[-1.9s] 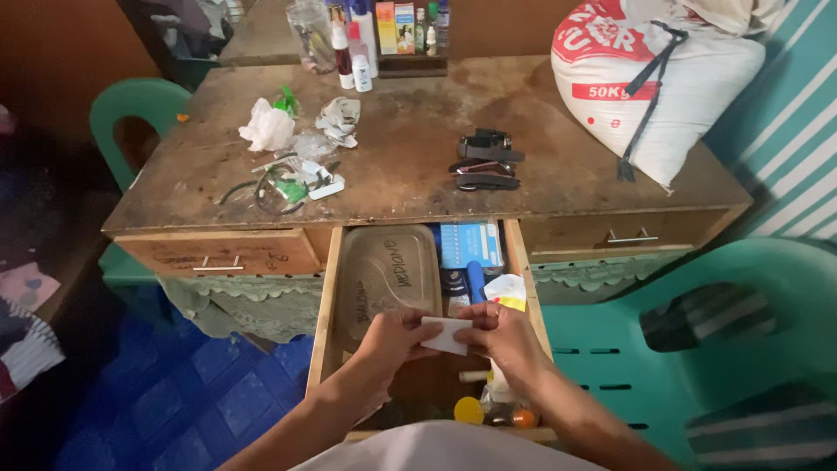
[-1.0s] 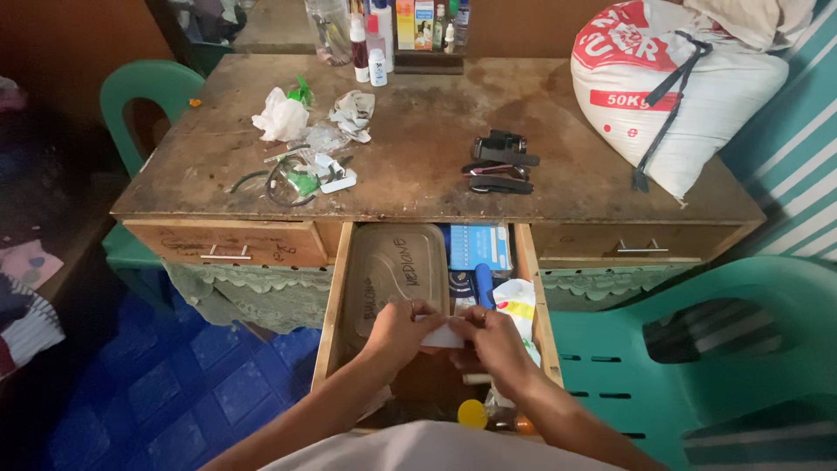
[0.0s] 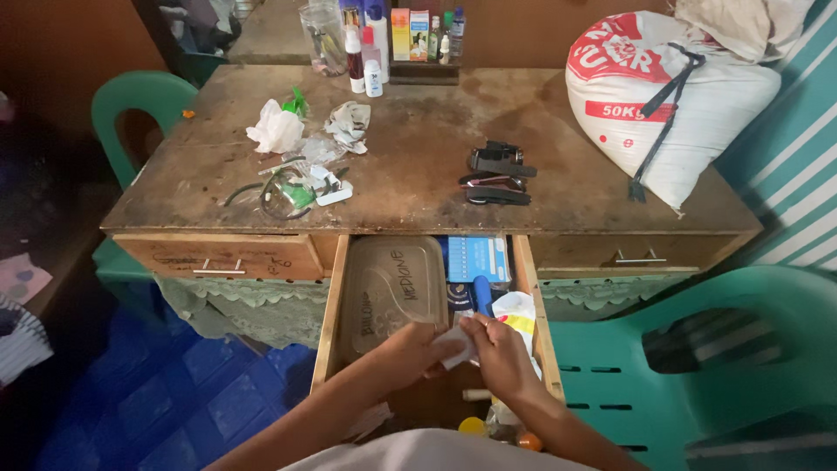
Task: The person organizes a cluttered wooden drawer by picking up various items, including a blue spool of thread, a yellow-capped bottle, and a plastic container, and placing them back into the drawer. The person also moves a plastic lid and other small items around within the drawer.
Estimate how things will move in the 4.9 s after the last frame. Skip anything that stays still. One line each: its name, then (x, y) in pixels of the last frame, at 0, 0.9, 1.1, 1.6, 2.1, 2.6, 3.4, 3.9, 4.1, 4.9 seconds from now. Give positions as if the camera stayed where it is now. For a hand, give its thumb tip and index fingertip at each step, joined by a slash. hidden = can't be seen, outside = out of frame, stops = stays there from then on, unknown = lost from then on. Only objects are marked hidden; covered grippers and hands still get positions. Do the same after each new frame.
small folded white paper: (455, 345) (441, 338) (440, 346) (441, 336) (431, 351) (394, 415) (403, 402) (388, 405) (383, 405) (381, 411)
white and yellow cotton roll packet: (534, 368) (534, 368) (534, 368) (534, 368) (534, 368) (534, 368) (508, 376) (513, 303) (512, 310) (492, 341)
left hand: (455, 344)/(450, 356) (451, 357)/(445, 356) (448, 343)/(444, 354) (433, 332)/(431, 337) (429, 348)/(420, 360) (383, 410)/(375, 402) (404, 393)/(405, 389) (396, 411)/(396, 397) (377, 411)/(367, 411) (406, 424)/(389, 420)
right hand: (465, 318)/(460, 335) (446, 312)/(451, 315) (449, 319)/(449, 338) (456, 313)/(459, 316) (443, 330)/(441, 354) (479, 359)/(484, 374) (517, 365)/(512, 346) (544, 293)/(539, 283) (539, 302)/(538, 287) (515, 330)/(507, 322)

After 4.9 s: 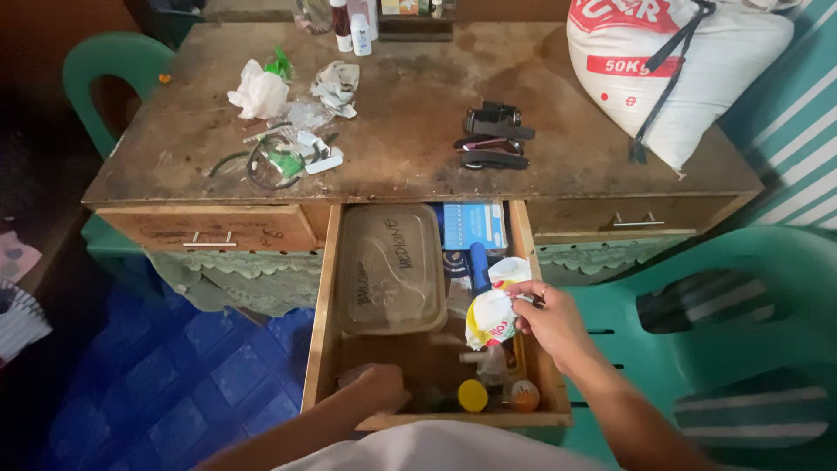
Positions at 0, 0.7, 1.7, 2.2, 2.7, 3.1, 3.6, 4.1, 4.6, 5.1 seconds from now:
white and yellow cotton roll packet: (490, 318) (453, 328) (425, 354) (367, 356) (366, 388) (355, 355) (356, 356) (351, 349) stops
white and yellow cotton roll packet: (511, 275) (511, 275) (511, 275) (511, 275) (504, 315) (473, 330) (359, 392) hidden hidden hidden
left hand: (405, 396)/(388, 393) (364, 389)/(365, 373) (378, 401)/(386, 361) (356, 358)/(365, 342) (358, 394)/(356, 372) (342, 336)/(343, 335) (355, 336)/(348, 337) (366, 386)/(363, 365) (376, 386)/(377, 380) (384, 371)/(379, 369)
right hand: (514, 304)/(506, 296) (467, 322)/(461, 315) (447, 338)/(441, 333) (444, 319)/(439, 309) (510, 318)/(520, 270) (481, 333)/(487, 314) (380, 404)/(368, 380) (421, 368)/(410, 360) (536, 282)/(530, 278) (493, 330)/(481, 324)

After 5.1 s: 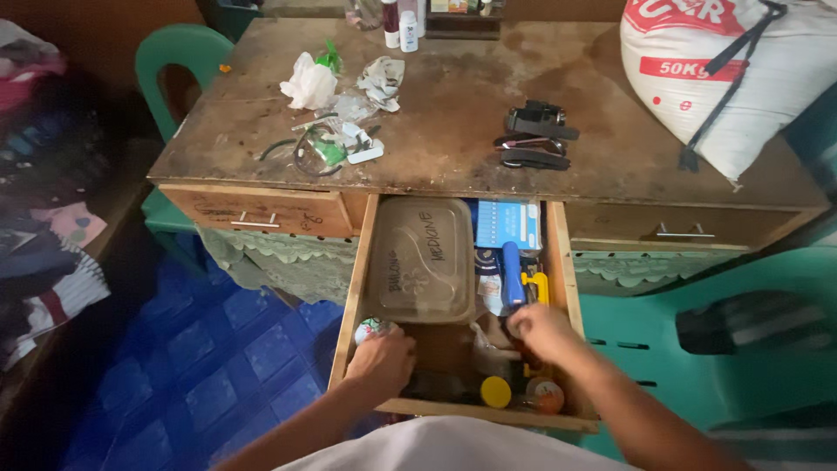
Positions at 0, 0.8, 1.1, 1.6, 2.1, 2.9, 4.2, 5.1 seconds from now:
blue thread spool with white end: (512, 320) (494, 307) (447, 351) (429, 339) stops
thin white thread spool: (506, 355) hidden hidden hidden hidden (522, 317) hidden (492, 335)
left hand: (411, 359)/(406, 356) (389, 324)/(388, 312) (388, 325)/(388, 313) (391, 325)/(388, 315) (397, 326)/(395, 317) (398, 327)/(396, 321) stops
right hand: (522, 330)/(510, 322) (513, 313)/(512, 297) (460, 347)/(460, 339) (504, 321)/(498, 316) (488, 349)/(495, 338) (517, 306)/(519, 307) (485, 346)/(499, 340) (529, 330)/(524, 314)

